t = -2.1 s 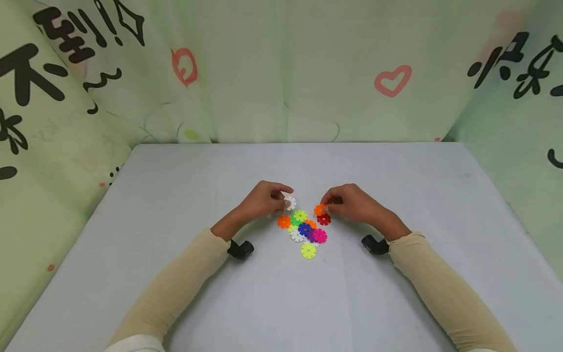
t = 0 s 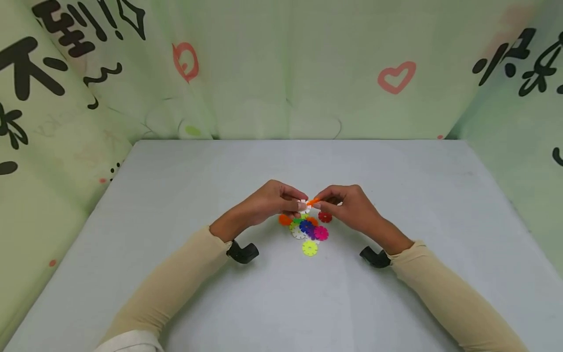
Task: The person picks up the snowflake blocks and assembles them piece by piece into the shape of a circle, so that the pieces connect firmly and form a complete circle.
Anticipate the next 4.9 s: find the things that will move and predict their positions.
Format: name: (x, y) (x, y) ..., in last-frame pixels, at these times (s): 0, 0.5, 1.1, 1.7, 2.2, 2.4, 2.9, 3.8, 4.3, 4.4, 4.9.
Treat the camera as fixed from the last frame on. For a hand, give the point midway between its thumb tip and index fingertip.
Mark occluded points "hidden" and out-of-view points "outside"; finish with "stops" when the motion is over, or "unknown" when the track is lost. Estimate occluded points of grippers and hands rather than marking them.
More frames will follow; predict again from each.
white snowflake block: (304, 206) (294, 205) (295, 206) hidden hidden hidden hidden hidden (286, 201) stops
orange snowflake block: (312, 201) (303, 197) (303, 200) (300, 197) (302, 200) (301, 200) (301, 200) (297, 201) (296, 205) stops
red snowflake block: (325, 216) (325, 215) (323, 217) (317, 197) (315, 198) (315, 198) (313, 198) (307, 199) (307, 206) stops
pink snowflake block: (321, 233) (321, 233) (321, 233) (321, 233) (321, 233) (321, 233) (321, 233) (321, 233) (320, 233) (323, 230) (325, 218)
left hand: (314, 201) (304, 201) (306, 203) (306, 201) (307, 204) (307, 203) (306, 202) (303, 203) stops
right hand: (322, 203) (333, 215) (330, 217) (326, 195) (323, 196) (322, 196) (320, 198) (322, 197) (325, 232) (326, 232) (327, 224)

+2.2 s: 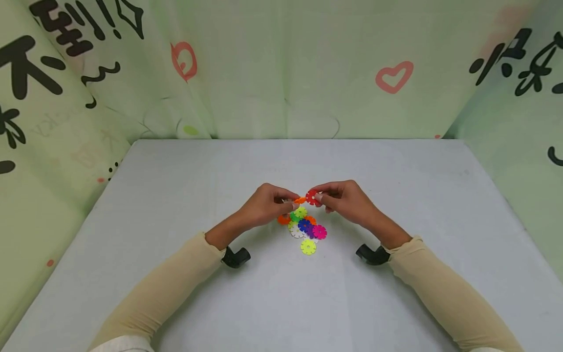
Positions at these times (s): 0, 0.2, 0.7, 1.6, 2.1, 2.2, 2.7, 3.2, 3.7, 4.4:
white snowflake block: hidden hidden hidden hidden (284, 200) (282, 201) (281, 203) hidden hidden (273, 213)
orange snowflake block: (300, 199) (299, 200) (299, 199) (296, 200) (295, 204) (294, 202) (293, 204) (295, 210) (290, 209) (283, 206)
red snowflake block: (313, 198) (313, 198) (311, 197) (305, 198) (305, 205) (304, 200) (303, 205) (305, 207) (302, 211) (292, 203)
pink snowflake block: (319, 232) (319, 232) (319, 232) (319, 232) (318, 232) (321, 229) (323, 217) (319, 206) (316, 205) (317, 200)
right hand: (321, 195) (320, 196) (318, 197) (321, 196) (324, 231) (324, 231) (325, 223) (321, 212) (318, 210) (319, 203)

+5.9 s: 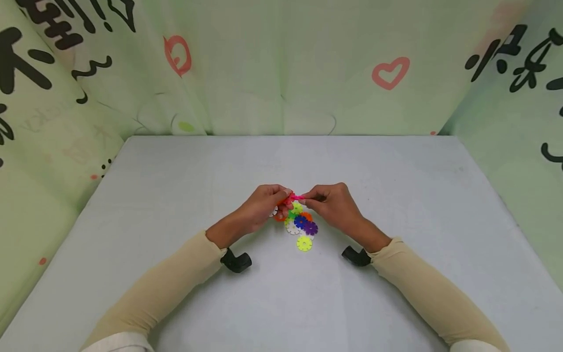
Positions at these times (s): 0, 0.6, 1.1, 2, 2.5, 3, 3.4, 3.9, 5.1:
white snowflake block: (273, 212) (272, 218) (272, 221) (273, 224) stops
red snowflake block: (287, 202) (283, 202) (285, 206) (286, 209) (289, 212) hidden hidden hidden (275, 206)
pink snowflake block: (296, 198) (291, 194) (292, 194) (295, 198) (298, 200) hidden hidden hidden (278, 199)
purple snowflake block: (311, 228) (311, 228) (310, 229) (311, 208) (310, 200) (306, 198) (306, 199) (301, 202) (286, 189)
left hand: (300, 195) (299, 192) (304, 195) (305, 199) (309, 202) (307, 201) (307, 204) (304, 205) (296, 191)
right hand: (310, 201) (313, 207) (316, 228) (320, 205) (320, 196) (315, 195) (314, 197) (310, 199) (308, 221)

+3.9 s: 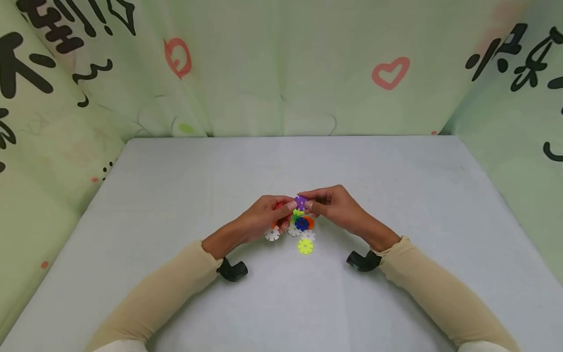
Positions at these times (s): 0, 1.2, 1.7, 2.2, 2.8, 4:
orange snowflake block: hidden (272, 215) (270, 220) (268, 224) (268, 225) (277, 228)
purple snowflake block: (301, 203) (287, 191) (290, 194) (290, 197) (291, 199) (284, 203)
blue snowflake block: (302, 224) (300, 224) (303, 225) (305, 199) (301, 200) (293, 195)
left hand: (305, 207) (296, 193) (297, 193) (297, 196) (298, 198) (299, 191)
right hand: (310, 200) (308, 223) (310, 222) (315, 199) (312, 204) (311, 221)

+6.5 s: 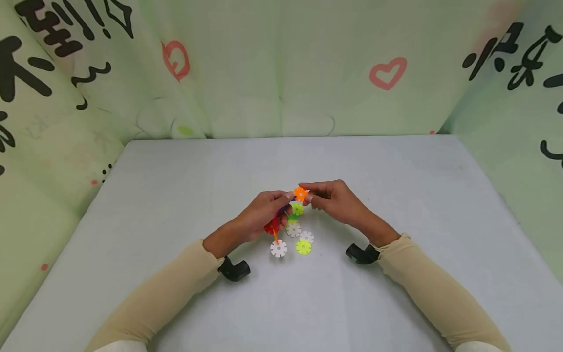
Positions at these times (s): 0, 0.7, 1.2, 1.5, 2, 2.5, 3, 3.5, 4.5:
white snowflake block: (278, 248) (283, 247) (282, 249) (281, 248) (278, 251) (278, 252) (278, 251) (283, 254) (288, 255)
orange snowflake block: (275, 237) (278, 238) (276, 238) (275, 238) (273, 242) (273, 241) (273, 240) (276, 245) (280, 248)
red snowflake block: (273, 226) (272, 227) (269, 227) (268, 228) (267, 230) (266, 230) (265, 229) (266, 234) (270, 239)
purple snowflake block: (283, 208) (278, 206) (276, 207) (276, 207) (276, 208) (275, 208) (275, 207) (274, 210) (267, 216)
blue snowflake block: (291, 199) (286, 200) (280, 198) (279, 198) (281, 202) (280, 202) (280, 200) (278, 203) (270, 208)
orange snowflake block: (301, 195) (293, 192) (289, 189) (288, 190) (290, 196) (288, 195) (288, 195) (285, 196) (277, 197)
yellow-green snowflake block: (297, 208) (297, 208) (295, 208) (295, 207) (297, 205) (304, 195) (301, 193) (294, 195) (288, 191)
left hand: (302, 199) (298, 194) (293, 191) (293, 193) (295, 193) (293, 192) (294, 191) (291, 196) (291, 188)
right hand: (310, 193) (312, 185) (304, 208) (302, 209) (306, 205) (314, 196) (311, 194) (305, 198) (302, 210)

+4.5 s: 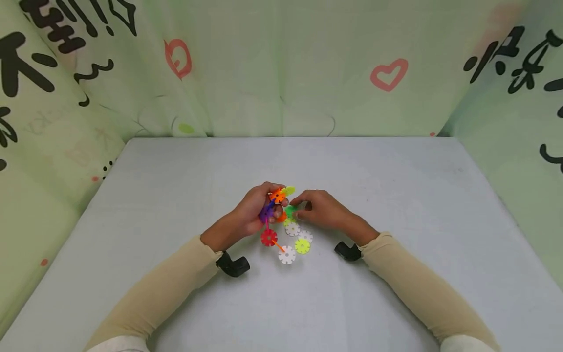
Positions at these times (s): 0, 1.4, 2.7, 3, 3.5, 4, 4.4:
white snowflake block: (287, 254) (285, 253) (294, 249) (301, 248) (297, 233) (292, 241) (297, 245)
orange snowflake block: (279, 247) (277, 246) (288, 247) (292, 245) (288, 231) (285, 239) (288, 243)
orange snowflake block: (277, 197) (278, 199) (280, 202) (278, 201) (268, 190) (270, 197) (266, 199)
yellow-green snowflake block: (288, 191) (287, 193) (286, 192) (281, 188) (274, 181) (275, 187) (273, 189)
green snowflake block: (291, 211) (301, 194) (296, 187) (294, 187) (283, 175) (283, 180) (281, 183)
right hand: (302, 209) (312, 189) (308, 186) (309, 190) (303, 218) (298, 227) (301, 220)

